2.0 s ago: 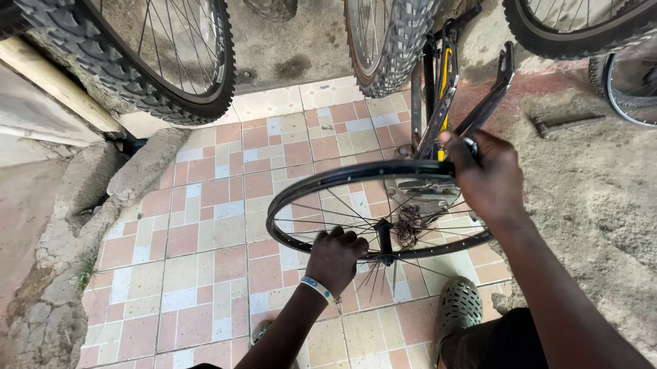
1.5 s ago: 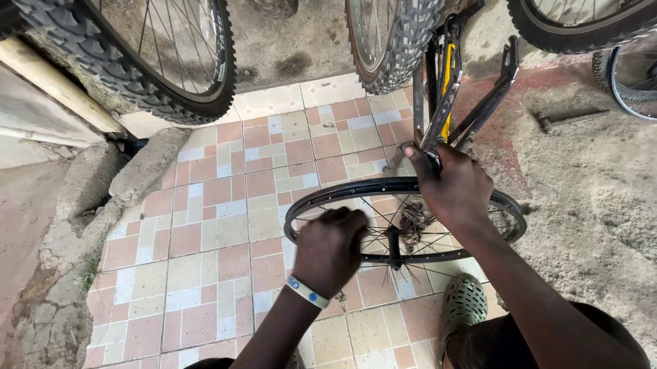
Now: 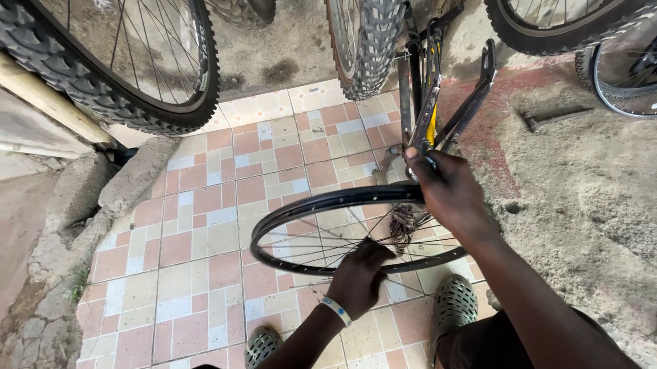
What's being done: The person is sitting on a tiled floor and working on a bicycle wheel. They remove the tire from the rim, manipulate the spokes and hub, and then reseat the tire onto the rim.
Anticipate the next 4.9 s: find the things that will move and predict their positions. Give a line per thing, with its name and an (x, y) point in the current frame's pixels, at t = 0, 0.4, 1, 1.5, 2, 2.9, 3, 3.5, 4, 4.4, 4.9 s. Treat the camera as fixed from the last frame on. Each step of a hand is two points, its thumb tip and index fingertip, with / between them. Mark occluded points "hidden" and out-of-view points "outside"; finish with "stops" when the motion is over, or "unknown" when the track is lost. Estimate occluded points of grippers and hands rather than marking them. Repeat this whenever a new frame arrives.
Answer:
black spoked bicycle wheel without tire: (368, 230) (383, 214) (354, 223) (327, 237) (331, 231) (351, 228) (351, 229) (344, 227) (339, 234) (333, 243) (328, 240)
small round metal spoke wrench: (431, 163) (458, 143) (418, 154) hidden hidden (370, 326) stops
left hand: (381, 274)/(394, 259) (373, 277)/(353, 278) (344, 204)/(318, 171) (321, 207)/(309, 204) (330, 209)/(319, 202) (366, 222)/(349, 214) (359, 214)/(343, 206) (347, 204)/(327, 200) (321, 178)/(306, 188) (320, 181)/(308, 189) (313, 175)/(299, 184)
right hand: (409, 149)/(406, 176) (435, 127)/(450, 165) (402, 144)/(407, 175) (443, 187)/(418, 208) (378, 313)/(382, 328) (360, 252)/(360, 256) (356, 251)/(358, 254) (353, 254)/(355, 259) (345, 253)/(363, 256) (341, 265)/(348, 271) (342, 261)/(345, 273)

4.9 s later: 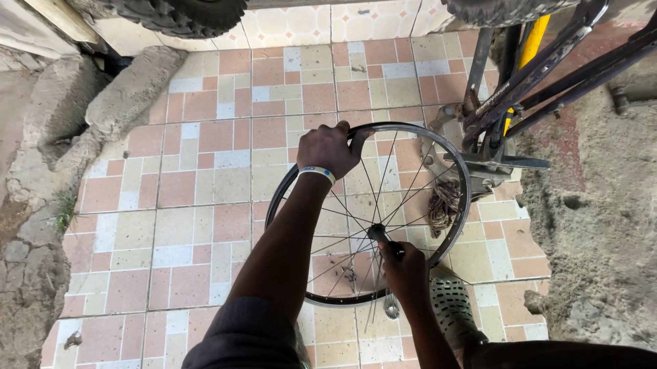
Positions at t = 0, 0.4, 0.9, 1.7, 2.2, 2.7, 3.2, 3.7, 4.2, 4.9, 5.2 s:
black spoked bicycle wheel without tire: (371, 216) (374, 217) (374, 217) (387, 217) (390, 217) (396, 215) (406, 212) (409, 194) (442, 203) (407, 199) (393, 171)
left hand: (369, 131)/(343, 139) (381, 128)/(357, 137) (388, 132)/(360, 141) (408, 131)/(377, 133) (410, 139)/(388, 145) (432, 149)/(406, 145) (393, 164)/(380, 134) (375, 168)/(334, 177) (381, 178)/(354, 185) (218, 126)/(208, 155) (139, 104)/(135, 134)
right hand: (382, 243)/(383, 258) (388, 243)/(395, 250) (382, 235)/(388, 241) (406, 250)/(408, 249) (384, 232)/(403, 236) (392, 239)/(408, 245) (394, 229)/(407, 233) (404, 281)/(416, 228) (426, 256)/(422, 239) (404, 261)/(392, 255) (408, 249)/(400, 240)

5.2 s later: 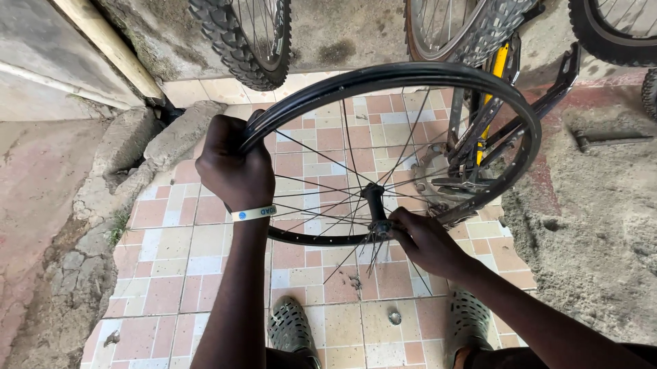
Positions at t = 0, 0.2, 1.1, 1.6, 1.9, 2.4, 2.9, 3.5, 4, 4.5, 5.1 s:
black spoked bicycle wheel without tire: (378, 166) (379, 165) (360, 171) (375, 166) (419, 189) (446, 173) (455, 186) (461, 198) (455, 181) (452, 184) (450, 188)
left hand: (250, 121)/(248, 133) (253, 116)/(249, 132) (244, 101)/(235, 126) (305, 104)/(297, 129) (350, 142)/(341, 118) (385, 214)/(395, 204) (398, 229)/(407, 228) (404, 245)/(401, 234) (421, 236)/(424, 212) (418, 248)/(409, 220) (443, 251)/(410, 258)
right hand: (395, 233)/(389, 227) (388, 244)/(383, 237) (432, 250)/(429, 235) (485, 177)/(539, 133) (498, 141)/(519, 143) (547, 136)/(569, 154) (574, 134)/(579, 156) (561, 139)/(573, 157) (558, 142)/(571, 155) (553, 140)/(577, 161) (564, 136)/(585, 152)

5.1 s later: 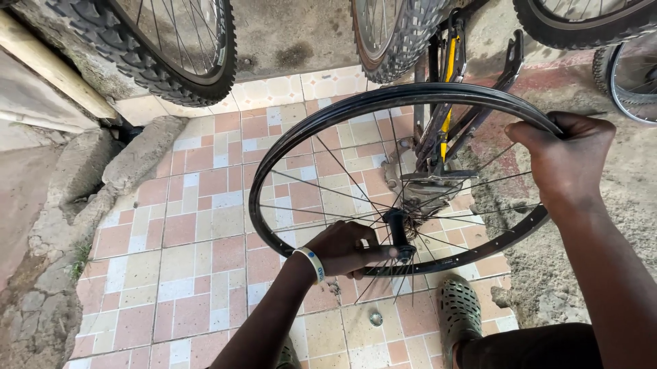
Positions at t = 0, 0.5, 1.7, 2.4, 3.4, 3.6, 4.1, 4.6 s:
black spoked bicycle wheel without tire: (400, 189) (421, 196) (395, 213) (399, 237) (381, 240) (376, 234) (384, 239) (362, 234)
left hand: (399, 254)/(369, 264) (357, 222)/(341, 226) (375, 260)/(378, 255) (353, 255)/(357, 252) (364, 214)/(354, 215) (367, 210)/(357, 213) (383, 209)/(370, 209) (350, 195)/(333, 206)
right hand: (505, 126)/(524, 141) (473, 132)/(492, 145) (432, 164)/(452, 165) (387, 215)/(399, 201) (425, 213)/(430, 189) (390, 220)/(397, 218) (376, 300)/(354, 279) (397, 246)/(426, 250)

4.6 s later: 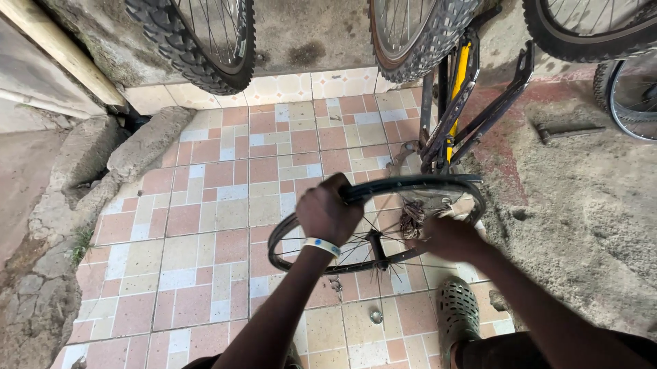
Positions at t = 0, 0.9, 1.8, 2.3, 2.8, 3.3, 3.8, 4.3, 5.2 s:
black spoked bicycle wheel without tire: (376, 228) (387, 192) (405, 162) (431, 169) (408, 187) (408, 184) (406, 186) (402, 193) (381, 206)
left hand: (366, 189)/(348, 198) (260, 144)/(253, 172) (293, 174)/(247, 172) (366, 240)/(367, 233) (387, 270)/(394, 288) (404, 267)/(398, 279) (407, 267)/(403, 288) (354, 253)/(355, 279) (409, 246)/(405, 223)
right hand: (406, 242)/(435, 247) (521, 118)/(510, 150) (541, 113)/(540, 132) (530, 100)/(549, 146) (490, 127)/(507, 155) (498, 127)/(521, 153) (469, 138)/(494, 154) (468, 136)/(490, 149) (438, 156)/(452, 159)

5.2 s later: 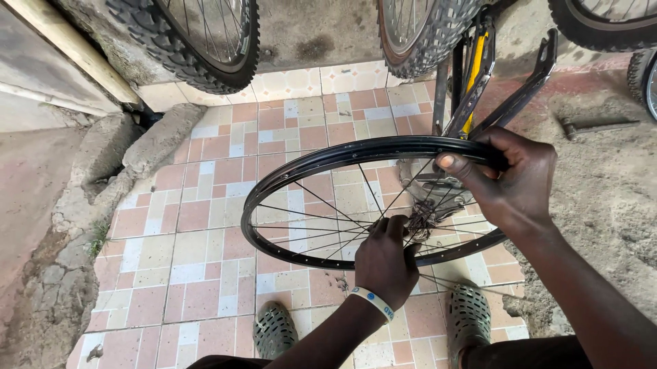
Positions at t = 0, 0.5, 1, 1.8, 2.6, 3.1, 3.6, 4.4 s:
black spoked bicycle wheel without tire: (382, 207) (400, 209) (425, 199) (392, 207) (388, 228) (400, 194) (408, 183) (414, 220)
left hand: (413, 248)/(409, 223) (414, 252)/(420, 239) (355, 221)/(352, 219) (429, 275)/(428, 240) (438, 285)/(430, 287) (388, 260)/(406, 225) (386, 240)/(379, 225) (419, 276)/(430, 266)
right hand: (441, 156)/(456, 159) (471, 164)/(466, 155) (518, 156)/(534, 174) (451, 183)/(468, 187) (451, 174)/(458, 172) (454, 192)/(472, 175) (495, 166)/(520, 150) (421, 208)/(454, 183)

